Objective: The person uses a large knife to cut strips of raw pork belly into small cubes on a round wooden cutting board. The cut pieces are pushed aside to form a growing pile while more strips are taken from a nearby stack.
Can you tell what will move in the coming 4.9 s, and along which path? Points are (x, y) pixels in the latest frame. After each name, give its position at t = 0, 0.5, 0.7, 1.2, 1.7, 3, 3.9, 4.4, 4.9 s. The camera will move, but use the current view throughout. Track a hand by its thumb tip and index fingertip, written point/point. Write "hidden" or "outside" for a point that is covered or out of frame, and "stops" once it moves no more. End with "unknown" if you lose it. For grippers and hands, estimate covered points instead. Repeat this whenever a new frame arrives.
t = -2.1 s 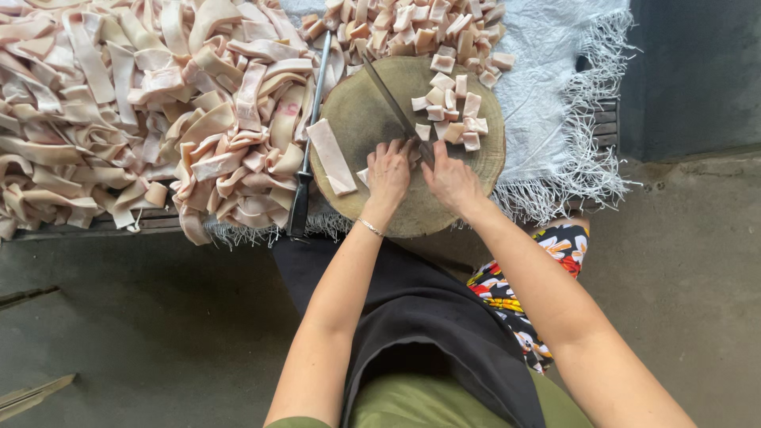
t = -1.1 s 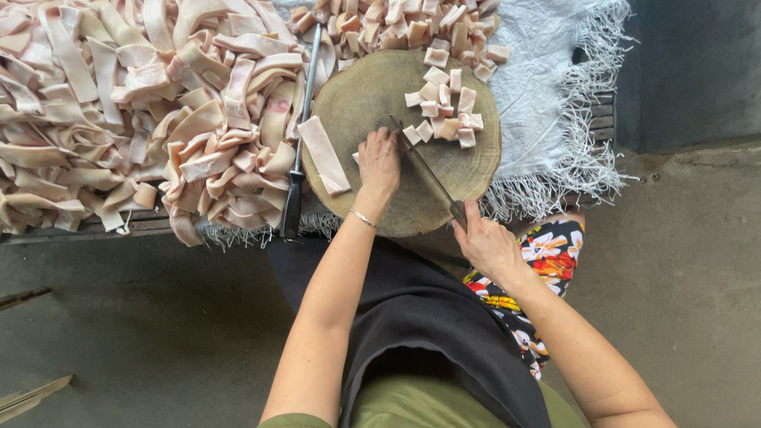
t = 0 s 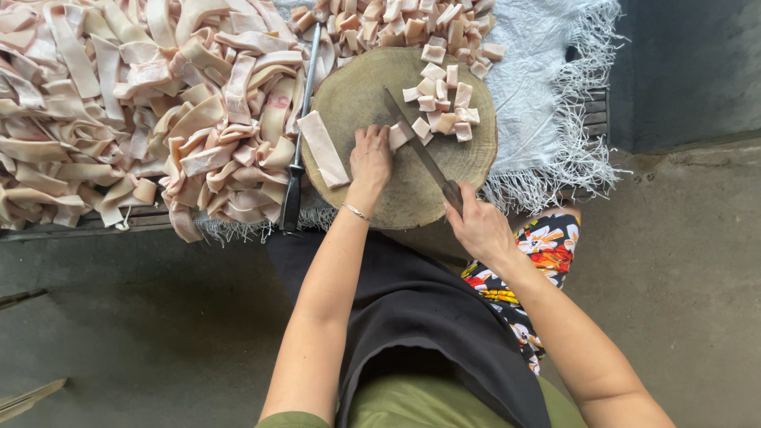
large knife: (422, 152) (412, 146) (392, 118) (419, 139) (418, 171) (411, 175) (381, 109) (400, 173) (440, 146)
pinkish pork belly strip: (394, 138) (391, 141) (390, 142) (390, 144) (391, 146) (387, 148) (387, 152) hidden hidden
wide pale pork belly strip: (322, 150) (322, 150) (322, 150) (322, 150) (322, 150) (322, 150) (322, 150) (322, 150) (346, 132)
left hand: (389, 150)/(387, 126) (385, 145)/(390, 134) (387, 148)/(391, 130) (385, 161)/(377, 130) (392, 144)/(392, 140) (383, 148)/(381, 137) (386, 161)/(380, 141) (321, 143)/(301, 139) (346, 138)/(341, 127)
right hand: (447, 204)/(457, 186) (437, 199)/(450, 179) (419, 174)/(432, 157) (443, 192)/(454, 174) (442, 225)/(455, 204) (439, 227)/(450, 208) (408, 155)/(424, 138) (431, 221)/(441, 201) (460, 202)/(475, 188)

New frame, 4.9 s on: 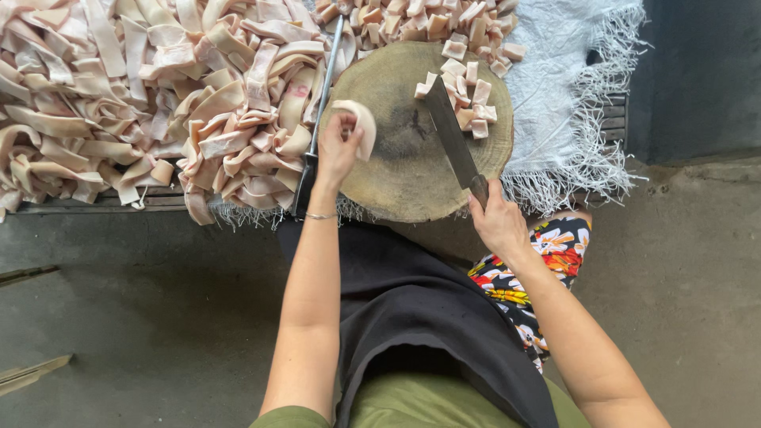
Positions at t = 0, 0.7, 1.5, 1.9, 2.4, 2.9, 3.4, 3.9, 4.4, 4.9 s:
large knife: (454, 140) (443, 149) (417, 125) (429, 115) (426, 163) (397, 113) (435, 144) (424, 161) (397, 101) (427, 157)
wide pale pork belly strip: (361, 122) (394, 150) (387, 152) (397, 146) (384, 145) (390, 144) (402, 140) (398, 145) stops
left hand: (362, 128)/(357, 118) (409, 158)/(405, 127) (407, 144)/(410, 130) (402, 155)/(395, 125) (392, 141)/(394, 135) (402, 152)/(399, 130) (395, 158)/(394, 129) (397, 145)/(401, 133) (398, 160)/(396, 124) (402, 162)/(396, 137)
right hand: (471, 197)/(486, 184) (460, 207)/(473, 187) (438, 181)/(452, 165) (446, 170)/(460, 153) (450, 217)/(465, 199) (421, 168)/(434, 151) (454, 197)/(468, 181) (448, 215)/(463, 195) (420, 157)/(435, 135) (451, 212)/(463, 193)

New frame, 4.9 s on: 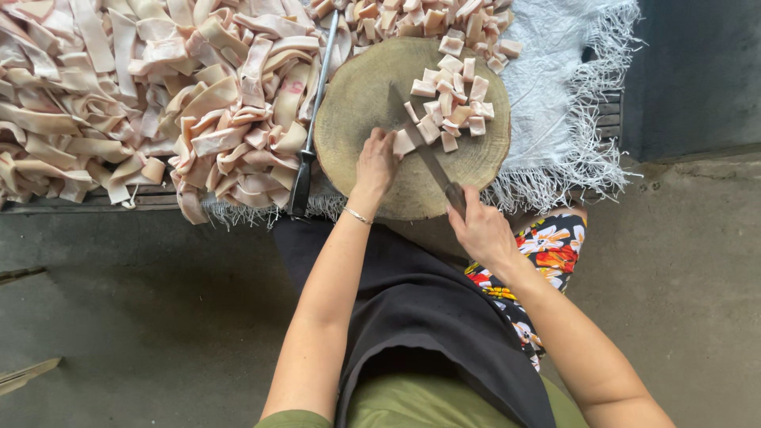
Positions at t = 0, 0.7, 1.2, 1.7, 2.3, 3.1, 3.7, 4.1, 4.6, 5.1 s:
large knife: (426, 152) (396, 114) (416, 132) (411, 162) (385, 107) (494, 83) outside (500, 90) (503, 90) (497, 95)
bunch of pork belly cubes: (453, 99) (453, 99) (453, 99) (453, 99) (453, 99) (452, 58) outside hidden hidden hidden
left hand: (400, 157)/(394, 132) (396, 149)/(400, 133) (391, 159)/(386, 133) (386, 142)/(388, 140) (394, 153)/(389, 138) (461, 122)/(433, 65) outside (443, 87)/(456, 77) (292, 69)/(259, 34) (280, 59)/(283, 55)
right hand: (450, 208)/(462, 188) (421, 176)/(436, 158) (440, 189)/(453, 173) (438, 218)/(450, 202) (411, 164)/(424, 143) (476, 149)/(496, 135) (475, 28)/(487, 21) (498, 155)/(515, 142) stops

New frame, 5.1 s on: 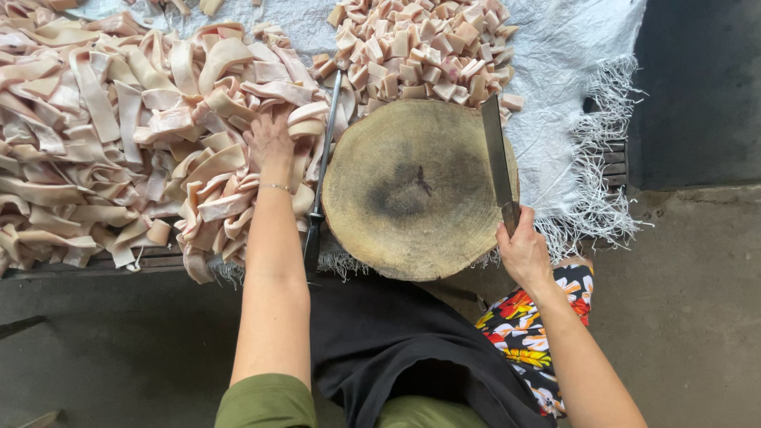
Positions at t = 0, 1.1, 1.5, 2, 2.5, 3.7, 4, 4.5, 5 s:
large knife: (499, 164) (486, 195) (481, 198) (483, 197) (482, 195) (425, 143) (453, 178) (446, 195) (432, 148)
short white pork belly strip: hidden (401, 183) (401, 185) (396, 181) (417, 186) (426, 178) (426, 176) (421, 179) (417, 183)
pink fatty pork belly strip: hidden (361, 197) (365, 207) (341, 179) (337, 188) stops
left hand: (281, 128)/(284, 123) (360, 205)/(345, 195) (354, 212)/(377, 195) (337, 182)/(336, 157) (402, 214)/(397, 182) (425, 192)/(426, 168) (411, 196)/(412, 172) (415, 182)/(423, 167) (403, 199)/(394, 161)
right hand: (500, 223)/(518, 207) (494, 255)/(511, 236) (492, 256)/(508, 237) (493, 254)/(510, 235) (494, 254)/(507, 236) (448, 197)/(462, 183) (473, 233)/(485, 217) (470, 250)/(483, 232) (453, 203)/(468, 189)

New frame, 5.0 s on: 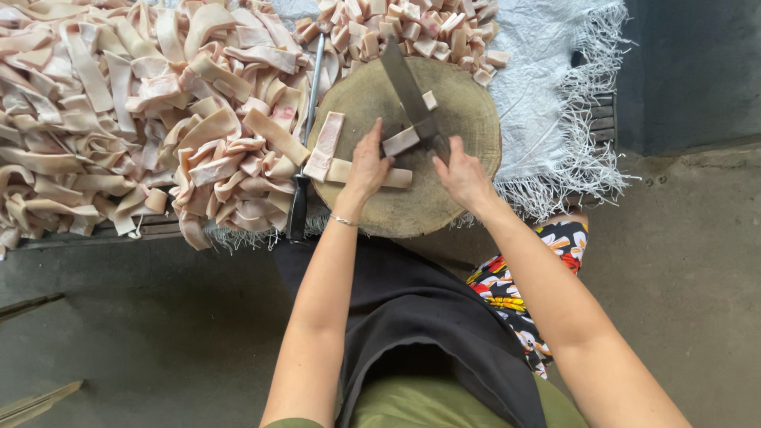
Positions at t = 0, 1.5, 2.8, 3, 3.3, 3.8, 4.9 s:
large knife: (414, 101) (431, 122) (432, 145) (433, 158) (428, 149) (402, 96) (418, 132)
pink fatty pork belly strip: (325, 146) (327, 138) (397, 137) (391, 144) (390, 143) (394, 141) (400, 143)
left hand: (389, 158)/(379, 118) (330, 141)/(323, 118) (407, 145)/(400, 122) (404, 140)/(404, 125) (402, 137)/(408, 127) (405, 142)/(407, 126) (404, 145)/(410, 132)
right hand: (436, 157)/(451, 142) (450, 181)/(462, 164) (455, 198)/(466, 180) (456, 211)/(468, 193) (448, 205)/(461, 188) (427, 153)/(442, 136) (444, 192)/(457, 169)

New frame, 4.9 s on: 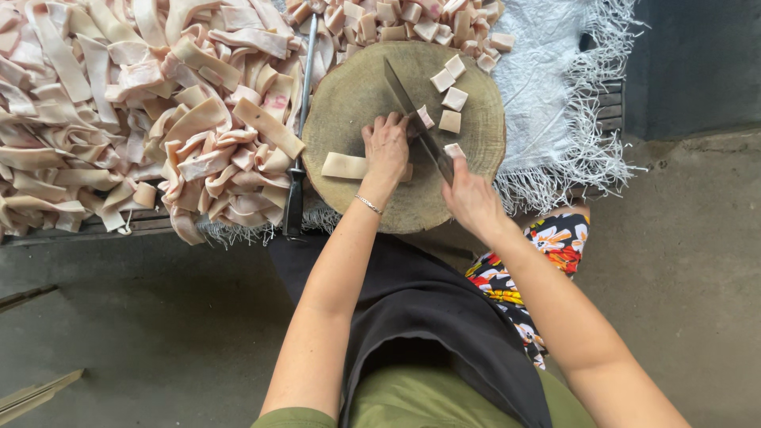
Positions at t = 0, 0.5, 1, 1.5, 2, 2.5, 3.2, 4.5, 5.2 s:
large knife: (419, 121) (432, 112) (438, 162) (403, 103) (438, 132) (430, 167) (396, 102) (449, 147) (429, 171)
long tan pork belly strip: (364, 169) (364, 169) (364, 169) (364, 169) (364, 169) (364, 169) (364, 169) (389, 152) (381, 156)
left hand: (403, 133)/(409, 119) (394, 154)/(383, 118) (399, 136)/(406, 120) (403, 142)/(404, 125) (401, 150)/(388, 109) (400, 132)/(400, 127) (403, 147)/(405, 132) (395, 140)/(391, 136) (407, 153)/(404, 133)
right hand: (445, 184)/(459, 160) (449, 172)/(465, 155) (462, 218)/(475, 197) (430, 163)/(444, 144) (458, 190)/(471, 176) (450, 225)/(464, 205) (426, 160)/(440, 137) (466, 208)/(480, 189) (453, 229)/(468, 210)

